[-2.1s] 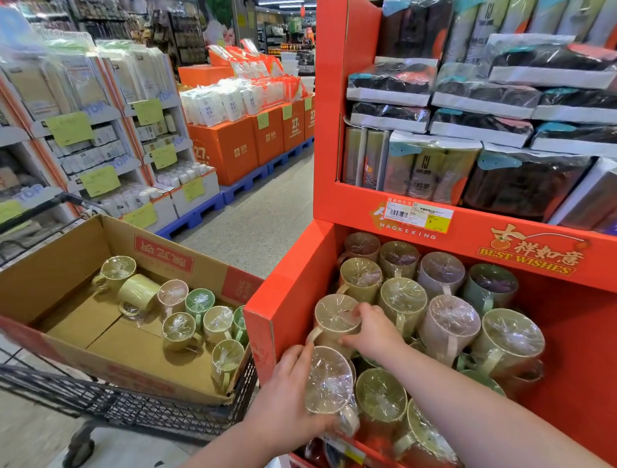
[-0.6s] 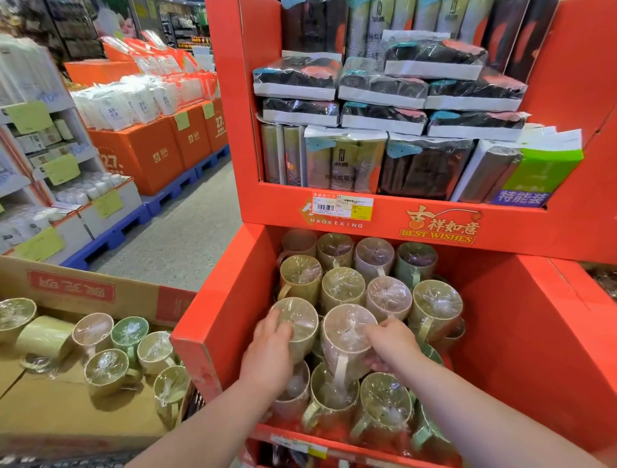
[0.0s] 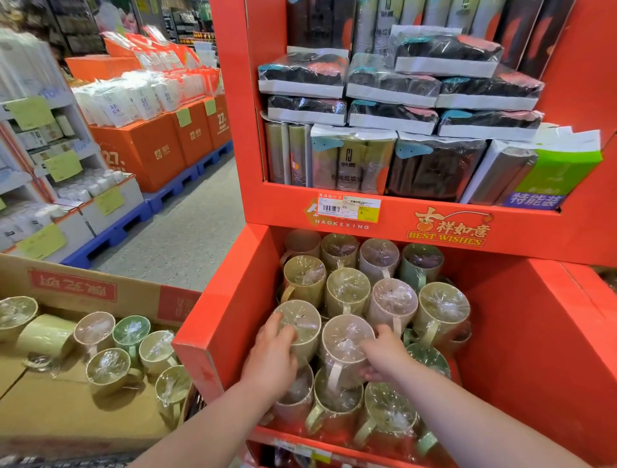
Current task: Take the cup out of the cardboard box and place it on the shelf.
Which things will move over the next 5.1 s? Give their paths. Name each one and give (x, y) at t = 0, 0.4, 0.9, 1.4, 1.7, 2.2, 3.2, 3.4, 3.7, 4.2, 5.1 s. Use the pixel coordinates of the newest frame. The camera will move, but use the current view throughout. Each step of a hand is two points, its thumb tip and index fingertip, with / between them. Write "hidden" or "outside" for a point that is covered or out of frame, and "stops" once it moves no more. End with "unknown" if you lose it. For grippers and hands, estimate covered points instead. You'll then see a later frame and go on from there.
beige mug in plastic wrap: (300, 329) (300, 334) (297, 337) stops
left hand: (290, 347)/(294, 335) (290, 348)/(292, 339) (291, 355)/(292, 342) (300, 362)/(293, 332) (293, 385)/(285, 345) outside/(206, 449) outside outside outside (32, 421)/(44, 391) (81, 362)/(86, 349)
right hand: (360, 340)/(369, 327) (365, 345)/(365, 339) (366, 340)/(363, 338) (358, 329)/(364, 316) (329, 349)/(324, 323) (256, 453)/(252, 428) outside outside (56, 467)/(70, 445) (133, 401)/(147, 381) (162, 404)/(177, 400)

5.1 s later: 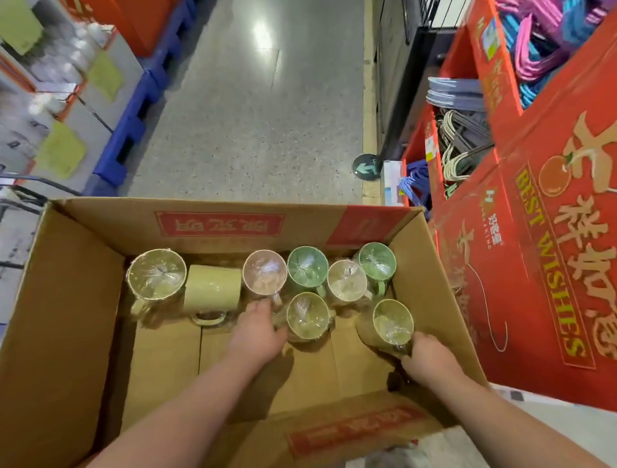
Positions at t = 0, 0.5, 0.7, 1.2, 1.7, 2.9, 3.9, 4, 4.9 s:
pink mug in plastic wrap: (264, 274) (264, 274) (264, 274) (263, 276) (265, 278) outside outside outside outside
yellow-green mug in plastic wrap: (388, 324) (388, 324) (387, 327) (384, 327) (392, 322) outside hidden hidden outside
left hand: (285, 323)/(273, 303) (287, 297)/(262, 301) (287, 296)/(259, 302) (264, 302)/(262, 308) (252, 299)/(251, 308) outside outside outside outside
right hand: (406, 355)/(411, 344) (393, 352)/(404, 353) (384, 365)/(400, 362) (391, 342)/(400, 348) (403, 328)/(419, 338) outside unknown

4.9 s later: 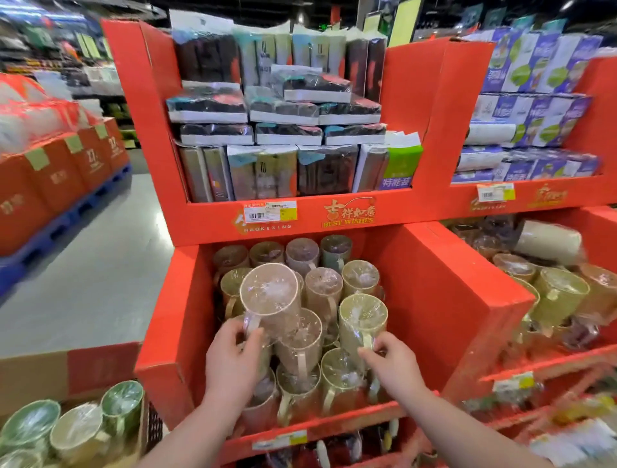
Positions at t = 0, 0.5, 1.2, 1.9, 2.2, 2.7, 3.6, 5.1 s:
pink mug in plastic wrap: (271, 298) (280, 286) (299, 283) (324, 274) (375, 273) (407, 291) (392, 322) (411, 336)
yellow-green mug in plastic wrap: (362, 323) (350, 321) (347, 325) (350, 329) stops
left hand: (258, 325)/(257, 330) (262, 319)/(261, 328) (277, 316)/(279, 320) (304, 305)/(301, 318) (349, 300)/(348, 307) (372, 320)/(355, 296) (363, 337)/(348, 299) (267, 464)/(248, 432)
right hand: (360, 347)/(378, 356) (343, 345)/(358, 354) (336, 349)/(353, 360) (355, 333)/(379, 344) (374, 305)/(385, 251) (400, 316)/(411, 255) (398, 349)/(383, 288) (296, 432)/(280, 404)

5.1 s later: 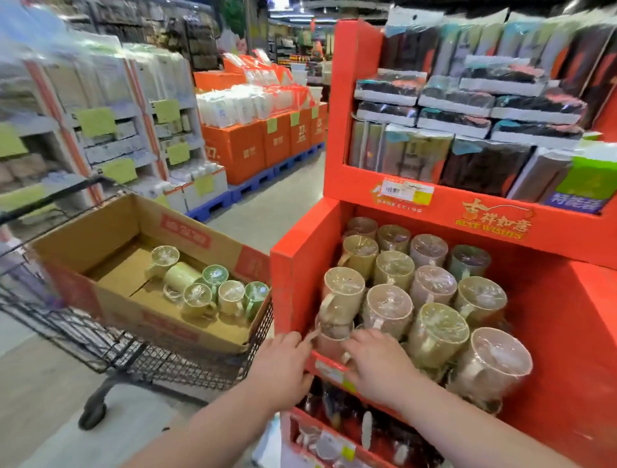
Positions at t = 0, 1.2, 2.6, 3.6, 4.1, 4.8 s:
olive mug in plastic wrap: (164, 261) (164, 261) (164, 261) (161, 268) (154, 260) (179, 253)
olive mug in plastic wrap: (198, 300) (198, 300) (198, 300) (198, 300) (189, 288) (199, 271)
left hand: (311, 369)/(309, 343) (81, 398)/(88, 372) (147, 262)/(151, 250) (152, 277)/(148, 275) (141, 260)/(140, 263) (163, 253)/(160, 256)
right hand: (340, 363)/(339, 340) (136, 375)/(138, 354) (194, 299)/(208, 292) (196, 320)/(203, 317) (191, 297)/(192, 297) (197, 283)/(201, 288)

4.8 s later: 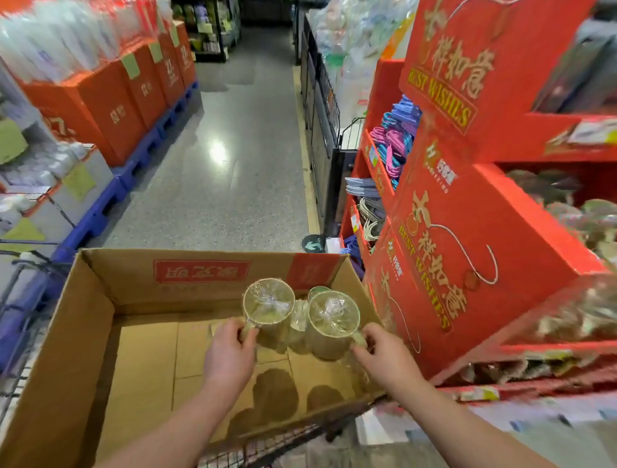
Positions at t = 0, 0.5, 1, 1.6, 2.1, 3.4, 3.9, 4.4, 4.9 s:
olive mug in plastic wrap: (268, 309) (477, 407) outside outside outside outside outside (615, 229) (608, 229)
olive mug in plastic wrap: (333, 322) outside outside outside outside (560, 185) (567, 187) (570, 184) (582, 182)
left hand: (253, 323)/(252, 330) (465, 425)/(454, 430) outside outside outside outside outside outside outside
right hand: (352, 341)/(361, 344) outside outside outside outside (561, 199)/(573, 200) (555, 212)/(572, 214) (572, 197)/(581, 200) (581, 193)/(599, 194)

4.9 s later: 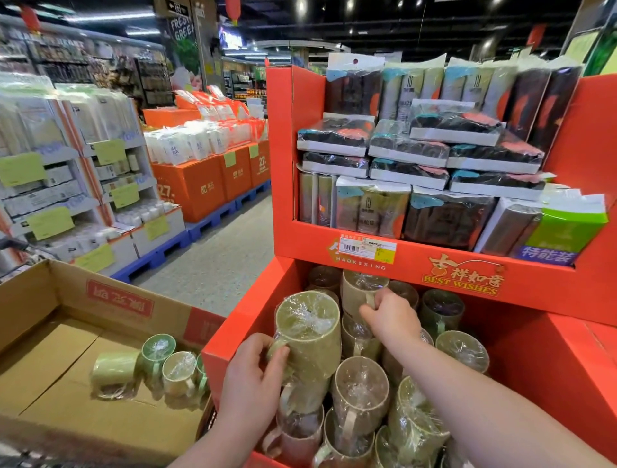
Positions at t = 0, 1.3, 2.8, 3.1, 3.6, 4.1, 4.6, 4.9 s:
olive mug in plastic wrap: (308, 332) (311, 340) (371, 309) (386, 309) (390, 296) stops
olive mug in plastic wrap: (362, 292) (341, 281) stops
left hand: (283, 343)/(281, 356) (286, 356)/(286, 365) (357, 326)/(352, 321) (353, 367)/(337, 337) (348, 383)/(330, 344) (343, 389)/(326, 350) stops
right hand: (366, 304)/(376, 309) (351, 278)/(356, 284) (357, 329)/(385, 292) (379, 332)/(402, 288) (384, 301)/(408, 283) (388, 301)/(400, 292) (393, 298)/(403, 284) (392, 298)/(401, 285)

